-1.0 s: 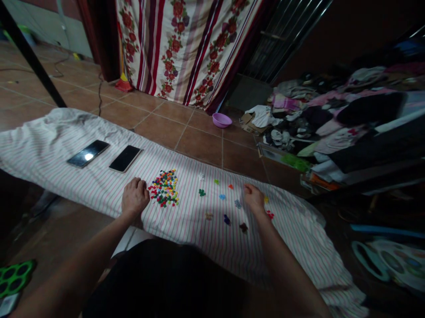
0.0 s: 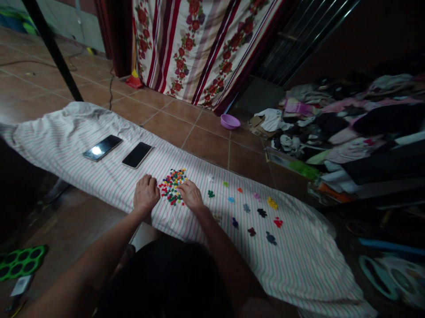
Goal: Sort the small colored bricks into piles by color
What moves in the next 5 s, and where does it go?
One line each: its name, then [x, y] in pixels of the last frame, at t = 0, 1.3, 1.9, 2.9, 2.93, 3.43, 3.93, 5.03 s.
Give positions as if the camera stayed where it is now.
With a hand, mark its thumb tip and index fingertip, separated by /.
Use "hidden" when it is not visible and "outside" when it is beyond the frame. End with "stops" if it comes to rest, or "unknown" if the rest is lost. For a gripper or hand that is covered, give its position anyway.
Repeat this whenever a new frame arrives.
small pink brick: hidden [181, 185] [226, 191] [259, 198] [259, 198] [259, 197] hidden hidden
right hand: [180, 189]/[176, 189] [184, 190]/[181, 187] [227, 193]/[224, 191] [262, 204]/[256, 198] [262, 204]/[256, 197] [261, 202]/[256, 194] [262, 200]/[256, 193] [182, 184]/[177, 184]

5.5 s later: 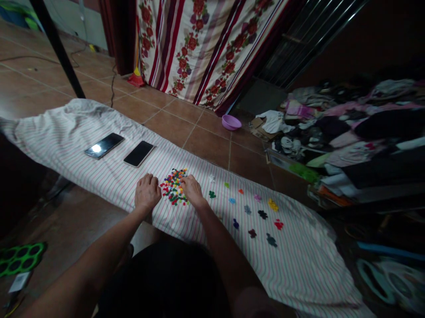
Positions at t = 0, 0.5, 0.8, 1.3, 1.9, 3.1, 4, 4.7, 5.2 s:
small orange brick: hidden hidden [181, 179] [187, 182] [234, 195] hidden hidden hidden hidden
right hand: [182, 183]/[179, 183] [181, 183]/[179, 182] [182, 184]/[179, 182] [188, 184]/[188, 183] [237, 200]/[231, 196] [231, 197]/[227, 196] [184, 177]/[179, 175] [178, 172]/[174, 173] [176, 170]/[175, 171]

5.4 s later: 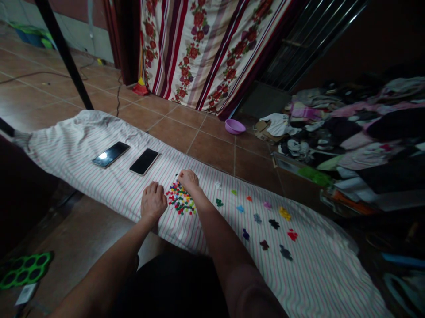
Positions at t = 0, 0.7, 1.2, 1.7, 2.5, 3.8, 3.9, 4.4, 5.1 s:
small tan brick: [179, 178] [184, 190] [221, 216] [225, 224] hidden hidden hidden hidden hidden
small tan brick: hidden hidden hidden hidden hidden hidden hidden [174, 180] [203, 200]
right hand: [181, 176]/[179, 178] [185, 193]/[182, 191] [224, 219]/[219, 215] [226, 229]/[222, 224] [226, 226]/[222, 223] [174, 183]/[173, 184] [174, 183]/[173, 184] [174, 184]/[172, 182] [206, 204]/[201, 200]

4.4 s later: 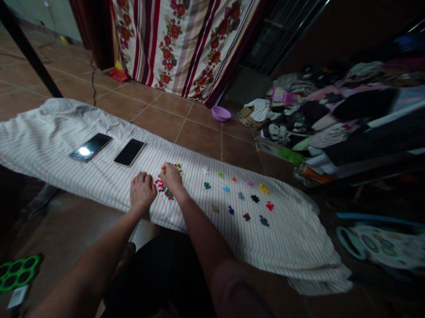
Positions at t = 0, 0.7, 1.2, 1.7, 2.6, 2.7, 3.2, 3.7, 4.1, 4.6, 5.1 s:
small tan brick: [163, 168] [192, 184] [214, 200] [212, 204] hidden hidden hidden hidden hidden hidden hidden
small white brick: hidden hidden hidden hidden hidden hidden hidden hidden [181, 179] [209, 172] hidden
right hand: [164, 172]/[161, 170] [195, 188]/[191, 185] [218, 206]/[213, 201] [213, 208]/[210, 205] [206, 201]/[202, 198] [196, 199]/[191, 198] [164, 195]/[160, 191] [164, 191]/[161, 190] [182, 183]/[178, 180] [211, 173]/[207, 171] [210, 173]/[206, 169]

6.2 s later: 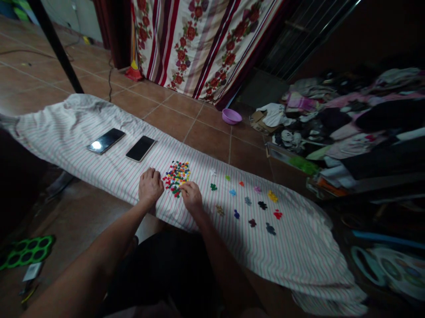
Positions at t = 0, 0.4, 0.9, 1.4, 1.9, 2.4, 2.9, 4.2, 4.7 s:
small brown brick: hidden hidden hidden [185, 188] [210, 199] [255, 224] stops
right hand: [183, 190]/[178, 189] [183, 191]/[178, 189] [179, 187]/[177, 187] [187, 191]/[184, 187] [211, 204]/[208, 199] [255, 232]/[252, 224] [257, 231]/[253, 224] [249, 223]/[247, 220] [251, 228]/[248, 223]

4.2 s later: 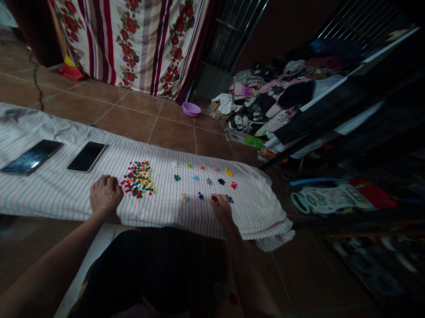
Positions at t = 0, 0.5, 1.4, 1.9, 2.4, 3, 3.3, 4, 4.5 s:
right hand: [212, 200]/[210, 198] [214, 203]/[211, 199] [225, 199]/[220, 195] [226, 198]/[223, 198] [232, 199]/[230, 200] unknown

